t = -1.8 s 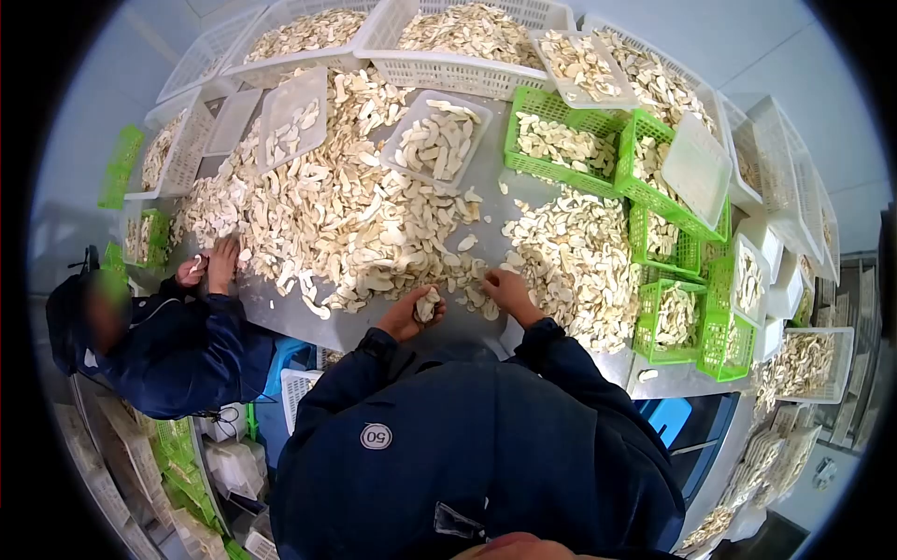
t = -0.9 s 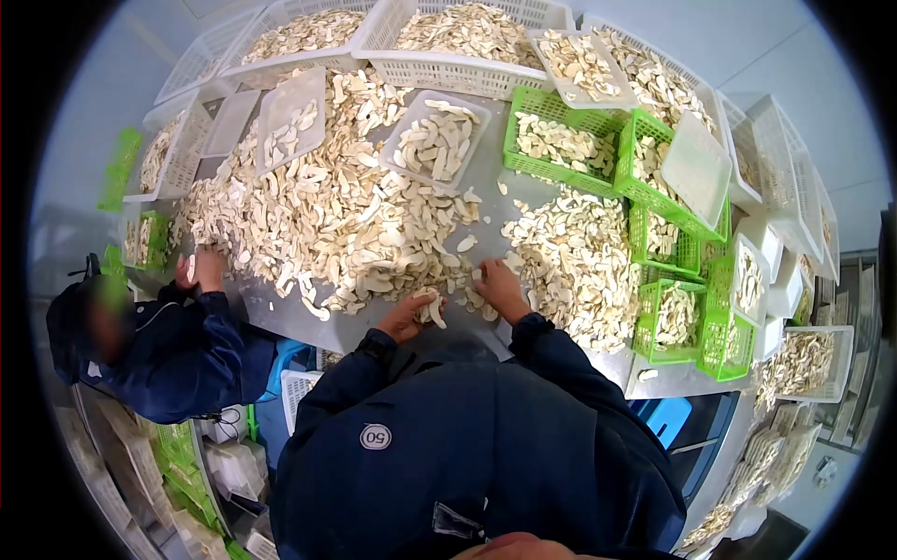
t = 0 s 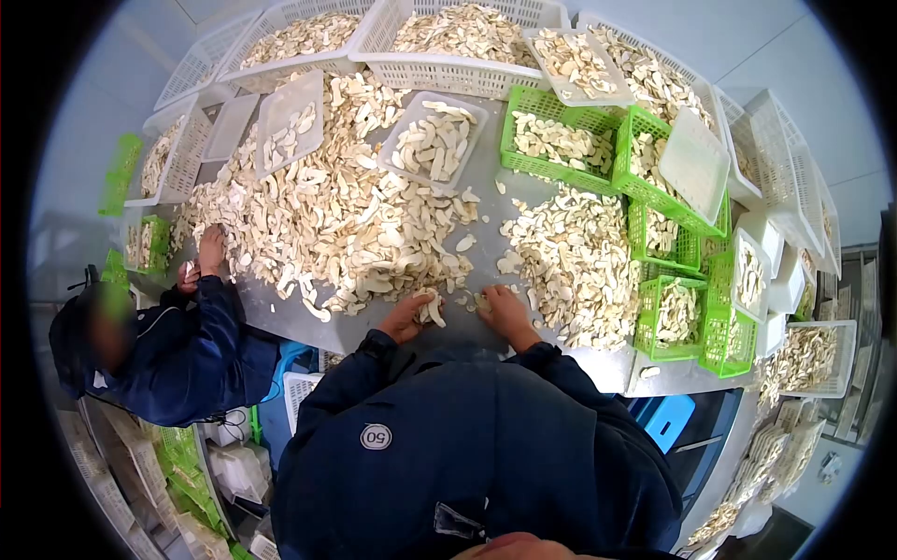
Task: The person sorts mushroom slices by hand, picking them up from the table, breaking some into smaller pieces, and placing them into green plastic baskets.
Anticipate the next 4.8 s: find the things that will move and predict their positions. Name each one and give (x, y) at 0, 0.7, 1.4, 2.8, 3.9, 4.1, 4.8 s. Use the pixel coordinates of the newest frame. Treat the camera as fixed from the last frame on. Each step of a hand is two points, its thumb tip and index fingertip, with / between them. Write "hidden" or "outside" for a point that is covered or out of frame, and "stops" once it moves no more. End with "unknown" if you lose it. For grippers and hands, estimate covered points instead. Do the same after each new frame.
left hand: (431, 295)/(439, 295) (429, 294)/(438, 295) (435, 301)/(441, 298) (443, 304)/(447, 295) (443, 303)/(446, 294) (445, 305)/(448, 296) (449, 311)/(454, 297)
right hand: (482, 310)/(487, 295) (485, 295)/(491, 292) (469, 292)/(466, 293) (454, 302)/(456, 288) (452, 304)/(452, 295) stops

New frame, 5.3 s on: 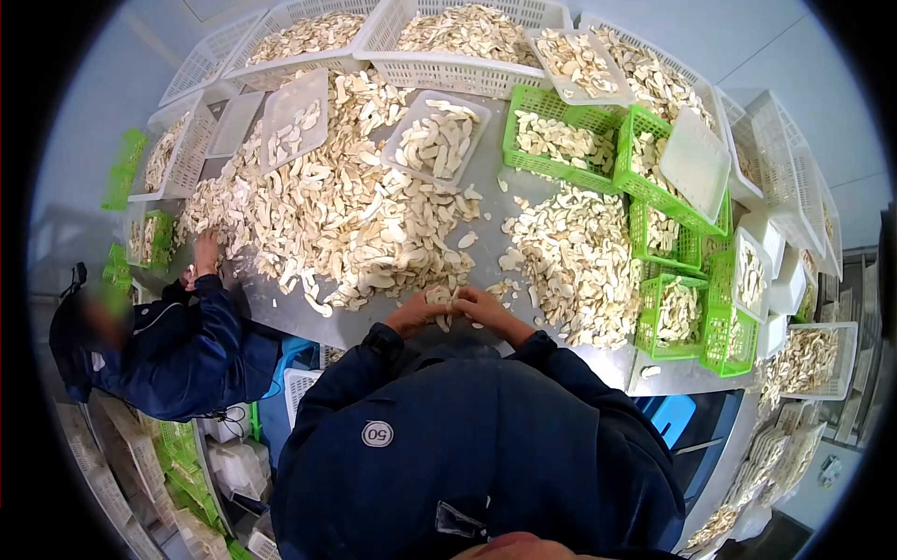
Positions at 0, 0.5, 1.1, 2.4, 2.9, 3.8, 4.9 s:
left hand: (450, 308)/(457, 294) (430, 289)/(443, 285) (433, 296)/(440, 293) (334, 433)/(331, 431) (341, 349)/(344, 342) (431, 286)/(436, 284) (416, 286)/(421, 282)
right hand: (455, 303)/(451, 300) (457, 298)/(451, 299) (468, 336)/(463, 329) (494, 296)/(498, 288) (496, 296)/(505, 294) (509, 290)/(510, 291) (523, 272)/(520, 275)

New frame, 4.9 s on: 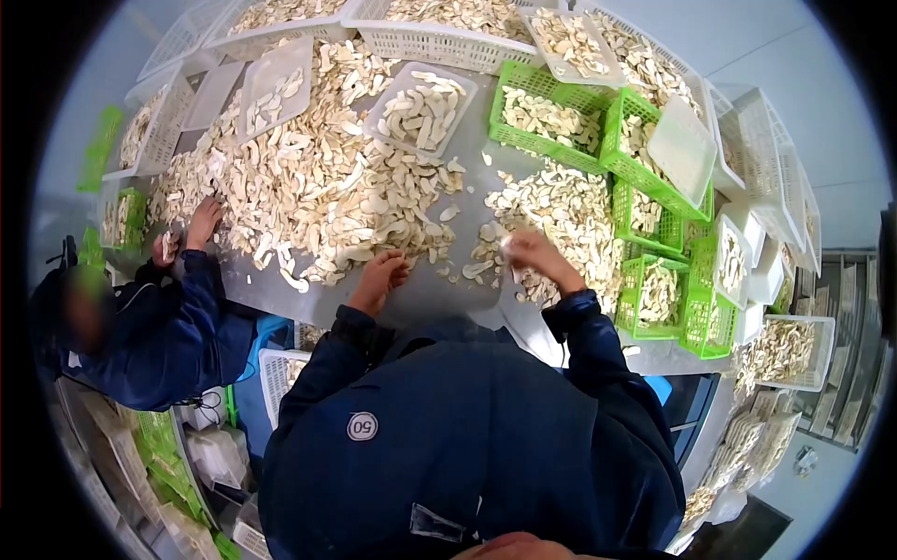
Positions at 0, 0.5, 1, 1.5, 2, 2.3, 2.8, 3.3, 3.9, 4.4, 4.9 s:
right hand: (509, 245)/(506, 248) (486, 280)/(490, 272) (550, 267)/(553, 261) (516, 274)/(522, 271) (497, 262)/(495, 257) (450, 240)/(449, 226) (465, 255)/(468, 251) (505, 199)/(506, 191) (473, 240)/(474, 241) (476, 241)/(478, 242) (517, 245)/(515, 250)

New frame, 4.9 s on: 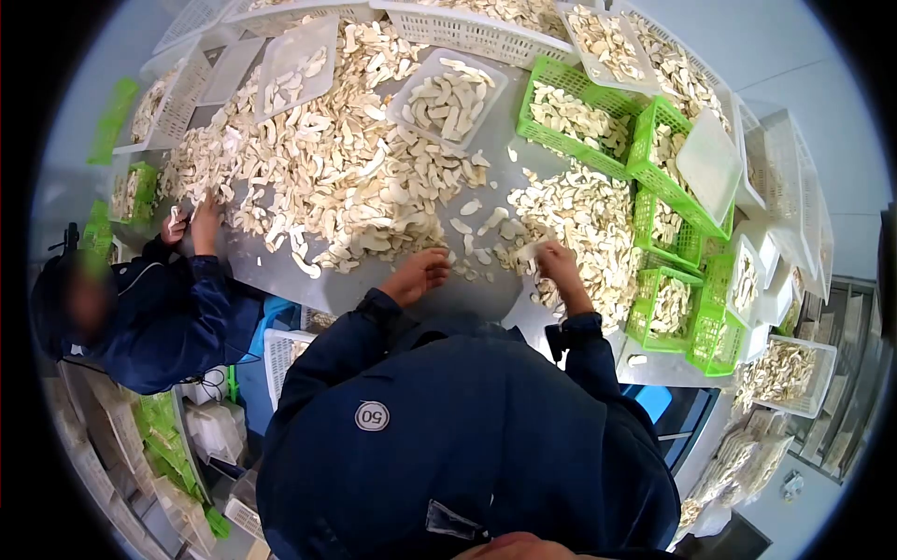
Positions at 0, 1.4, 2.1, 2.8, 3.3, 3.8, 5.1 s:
left hand: (439, 256)/(445, 251) (426, 246)/(434, 249) (429, 251)/(436, 253) (356, 209)/(354, 199) (420, 228)/(424, 220) (407, 245)/(410, 241) (431, 259)/(434, 251)
right hand: (539, 247)/(536, 252) (477, 212)/(472, 199) (545, 245)/(538, 248) (443, 282)/(438, 270) (528, 245)/(524, 241) (470, 215)/(479, 201) (520, 182)/(518, 175)

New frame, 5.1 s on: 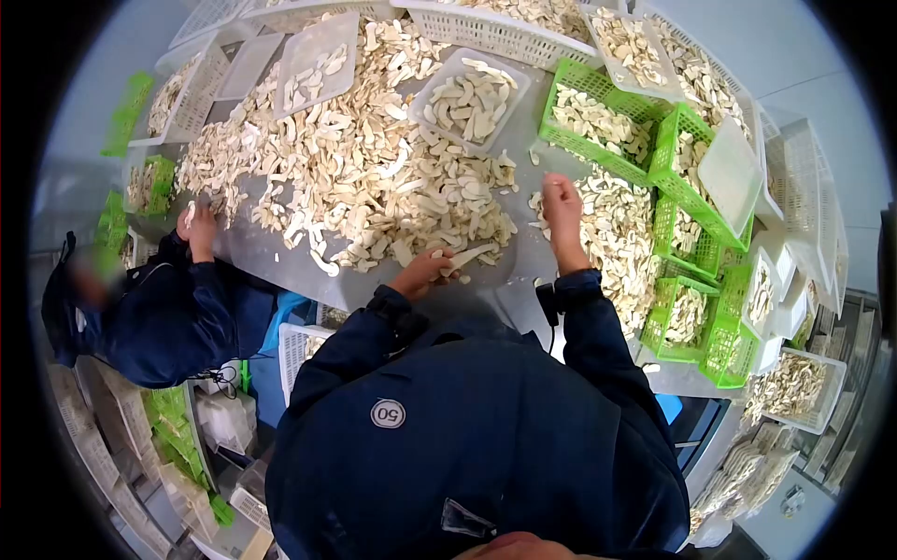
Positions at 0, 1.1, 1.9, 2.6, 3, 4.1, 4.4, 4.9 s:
long mushroom slice: (467, 258) (432, 210) hidden hidden hidden hidden hidden hidden
small bunch of mushroom slices: hidden hidden hidden (519, 279) (517, 316) (509, 292) stops
left hand: (450, 262)/(454, 254) (430, 219)/(432, 206) (476, 203)/(480, 190) (468, 195)/(465, 177) (444, 206)/(440, 200) (482, 196)/(486, 179) (479, 195)/(479, 180) (472, 189)/(469, 178)
right hand: (542, 188)/(540, 181) (489, 230)/(487, 222) (506, 241)/(507, 228) (517, 265)/(508, 262) (515, 299)/(505, 301) (510, 275)/(499, 280) (514, 283)/(504, 288) (509, 283)/(502, 289)

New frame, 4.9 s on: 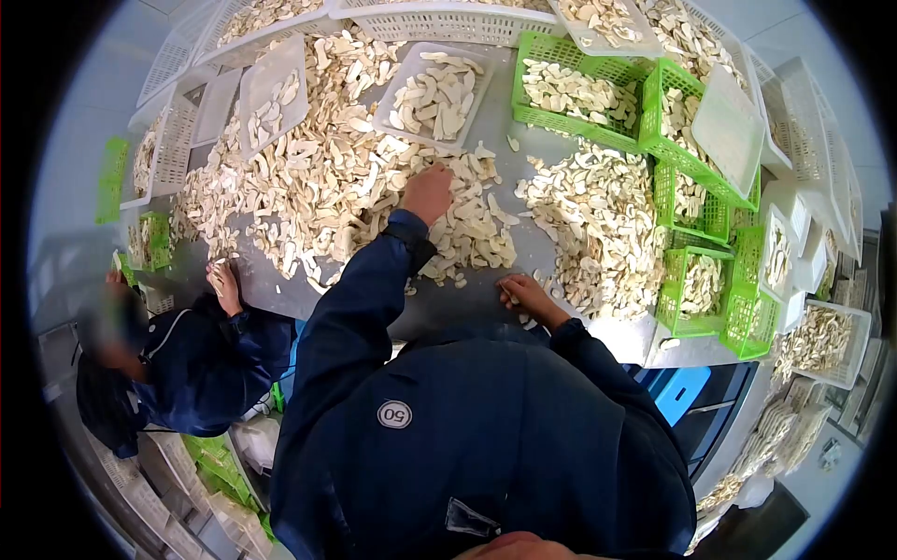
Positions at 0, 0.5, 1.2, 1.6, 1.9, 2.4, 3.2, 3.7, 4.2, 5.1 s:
small bunch of mushroom slices: (509, 295) (481, 252) (507, 275) (482, 311) (487, 290) (496, 259) (464, 261) (464, 268) (458, 272) (452, 263)
left hand: (449, 192)/(445, 180) (466, 239)/(463, 244) (410, 212)/(397, 201) (465, 241)/(471, 230) (457, 231)/(456, 219) (445, 258)/(448, 250) (452, 259)/(454, 257) (463, 262)/(463, 254) (460, 260)/(462, 256) (467, 271)/(466, 262)
right hand: (505, 281)/(498, 288) (473, 253)/(471, 255) (495, 242)/(483, 246) (468, 292)/(457, 294) (498, 270)/(499, 267) (498, 263)/(504, 258) (476, 275)/(475, 277) (482, 261)/(485, 260) (474, 286)/(474, 280) (543, 290)/(540, 292)

